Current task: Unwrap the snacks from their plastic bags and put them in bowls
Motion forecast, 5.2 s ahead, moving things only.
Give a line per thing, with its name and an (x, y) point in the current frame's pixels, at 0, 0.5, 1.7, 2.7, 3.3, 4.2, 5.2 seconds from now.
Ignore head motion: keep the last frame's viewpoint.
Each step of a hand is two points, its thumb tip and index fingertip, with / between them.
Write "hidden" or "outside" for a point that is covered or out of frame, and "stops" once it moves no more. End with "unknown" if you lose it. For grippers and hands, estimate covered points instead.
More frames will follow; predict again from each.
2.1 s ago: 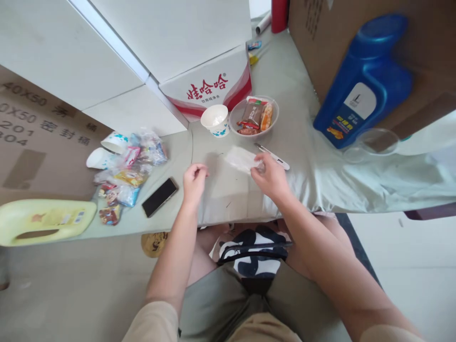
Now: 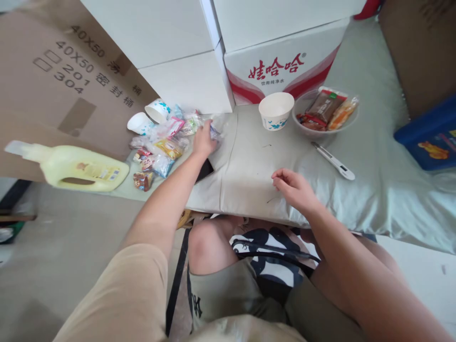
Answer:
clear plastic bag: (217, 129) (298, 183) hidden (265, 180) (282, 186) (280, 197) (283, 185)
blue and pink snack packets: (214, 132) (298, 185) hidden (268, 185) (283, 183) (284, 185) (337, 160)
white utility knife: (335, 161) (335, 161) (318, 159) stops
left hand: (218, 143)/(215, 125) (311, 198)/(288, 156) unknown
right hand: (274, 181)/(272, 181) (310, 179)/(303, 168) (320, 176)/(320, 167) (285, 193)/(278, 175) (321, 179)/(315, 162) (299, 189)/(293, 179) (331, 159)/(341, 147)

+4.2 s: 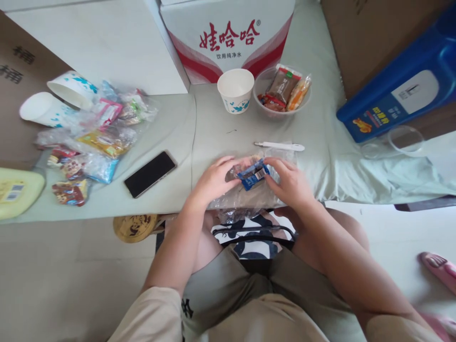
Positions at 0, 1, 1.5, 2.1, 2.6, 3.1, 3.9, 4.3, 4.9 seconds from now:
clear plastic bag: (249, 185) (250, 173) (253, 171) (234, 174) (235, 182) (256, 171) (252, 173) (253, 179) (250, 200)
blue and pink snack packets: (252, 173) (297, 142) (273, 81) (287, 90) stops
left hand: (238, 180)/(241, 163) (215, 145)/(214, 152) (227, 142)/(224, 148) (199, 150)/(200, 153) (223, 165)/(226, 156) (231, 201)/(235, 181) (215, 164)/(215, 166) (223, 173)/(220, 167) (243, 189)/(236, 177)
right hand: (266, 174)/(260, 165) (292, 141)/(299, 128) (266, 107)/(266, 81) (258, 200)/(250, 180) (256, 202)/(255, 206) (287, 167)/(280, 172) (290, 164)/(287, 167) (289, 171)/(293, 155) (258, 201)/(251, 166)

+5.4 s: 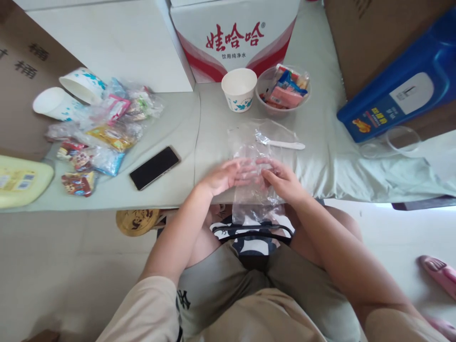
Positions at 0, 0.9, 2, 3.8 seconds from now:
clear plastic bag: (256, 171) (247, 176) (253, 156) hidden
left hand: (235, 156)/(250, 157) (241, 167)/(236, 156) (232, 151)/(226, 143) (120, 131)/(107, 124)
right hand: (257, 171)/(254, 165) (265, 163)/(267, 168) (263, 157)/(273, 142) (243, 162)/(242, 166)

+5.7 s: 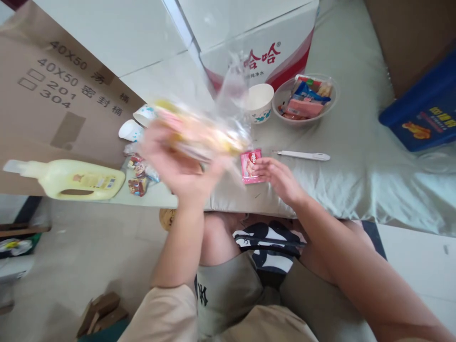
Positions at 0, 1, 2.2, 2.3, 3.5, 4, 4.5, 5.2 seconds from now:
crinkled clear plastic bag: hidden (316, 160) (297, 171) (296, 170) (292, 169) (275, 170) (264, 184) (254, 187)
pink wafer packet: (252, 166) (249, 165) (249, 165) (249, 165) (251, 165) (250, 160) (265, 180) (255, 182)
yellow snack packet: hidden (273, 176) (217, 164) (218, 164) (202, 167) stops
right hand: (266, 164)/(255, 164) (314, 154)/(305, 147) (309, 152)/(309, 144) (309, 152)/(309, 144) (294, 161)/(295, 147) (291, 156)/(277, 155) (270, 184)/(266, 167) (257, 176)/(261, 168)

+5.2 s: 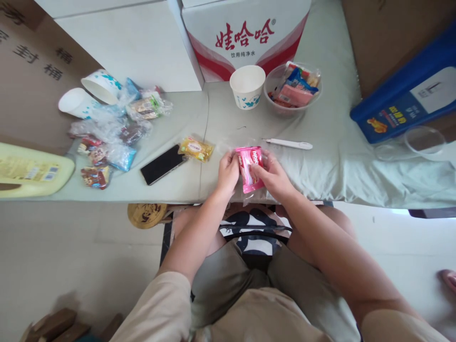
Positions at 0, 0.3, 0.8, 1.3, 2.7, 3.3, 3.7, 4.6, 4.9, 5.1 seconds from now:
crinkled clear plastic bag: (249, 173) (244, 170) (245, 170) (242, 172) (243, 157) (245, 164) (230, 163) (253, 177) (226, 183) (245, 182)
pink wafer packet: (250, 168) (256, 167) (264, 164) (255, 171) (278, 165) (284, 174) (278, 178) (244, 167) (179, 195) (217, 159)
left hand: (241, 146)/(241, 157) (239, 147)/(232, 144) (235, 148)/(231, 155) (237, 143)/(231, 153) (220, 139)/(211, 141) (213, 140)/(209, 145) (190, 131)/(190, 138) (246, 170)/(231, 157) (186, 149)/(207, 153) (201, 141)/(211, 143)
right hand: (251, 162)/(253, 155) (260, 156)/(257, 153) (268, 152)/(264, 149) (259, 156)/(254, 156) (275, 147)/(270, 155) (282, 148)/(274, 148) (272, 156)/(268, 160) (252, 162)/(257, 158) (276, 148)/(269, 147) (267, 149)/(253, 164)

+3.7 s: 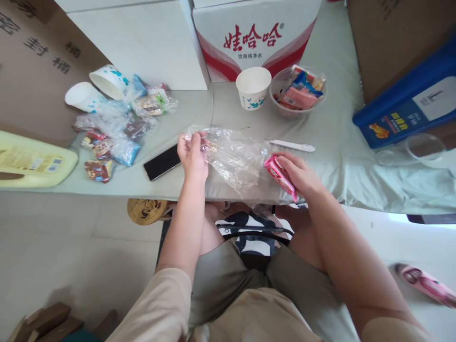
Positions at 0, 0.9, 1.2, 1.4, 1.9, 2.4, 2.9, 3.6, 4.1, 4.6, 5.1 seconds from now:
crinkled clear plastic bag: (234, 161) (256, 177) (229, 181) (247, 180) (278, 176) (263, 186) (266, 162) (258, 179) (251, 174) (248, 169) (253, 166)
pink wafer packet: (281, 178) (249, 165) (184, 190) (221, 157) (242, 166) (260, 169) (280, 165) (268, 164) (261, 162) (251, 164) (254, 166)
left hand: (196, 128)/(195, 135) (249, 169)/(235, 156) (192, 146)/(212, 151) (207, 139)/(215, 141) (242, 154)/(235, 148) (258, 160)/(249, 156) (229, 161)/(222, 165) (265, 170)/(264, 154) (259, 158)/(256, 143) (249, 161)/(245, 149) (246, 177)/(250, 165)
right hand: (275, 157)/(271, 160) (256, 162)/(261, 158) (280, 149)/(272, 147) (271, 149)/(256, 164) (306, 138)/(289, 145) (255, 167)/(262, 156) (285, 157)/(277, 158) (267, 160)/(270, 146) (264, 167)/(256, 159) (258, 178)/(247, 169) (259, 167)/(263, 178)

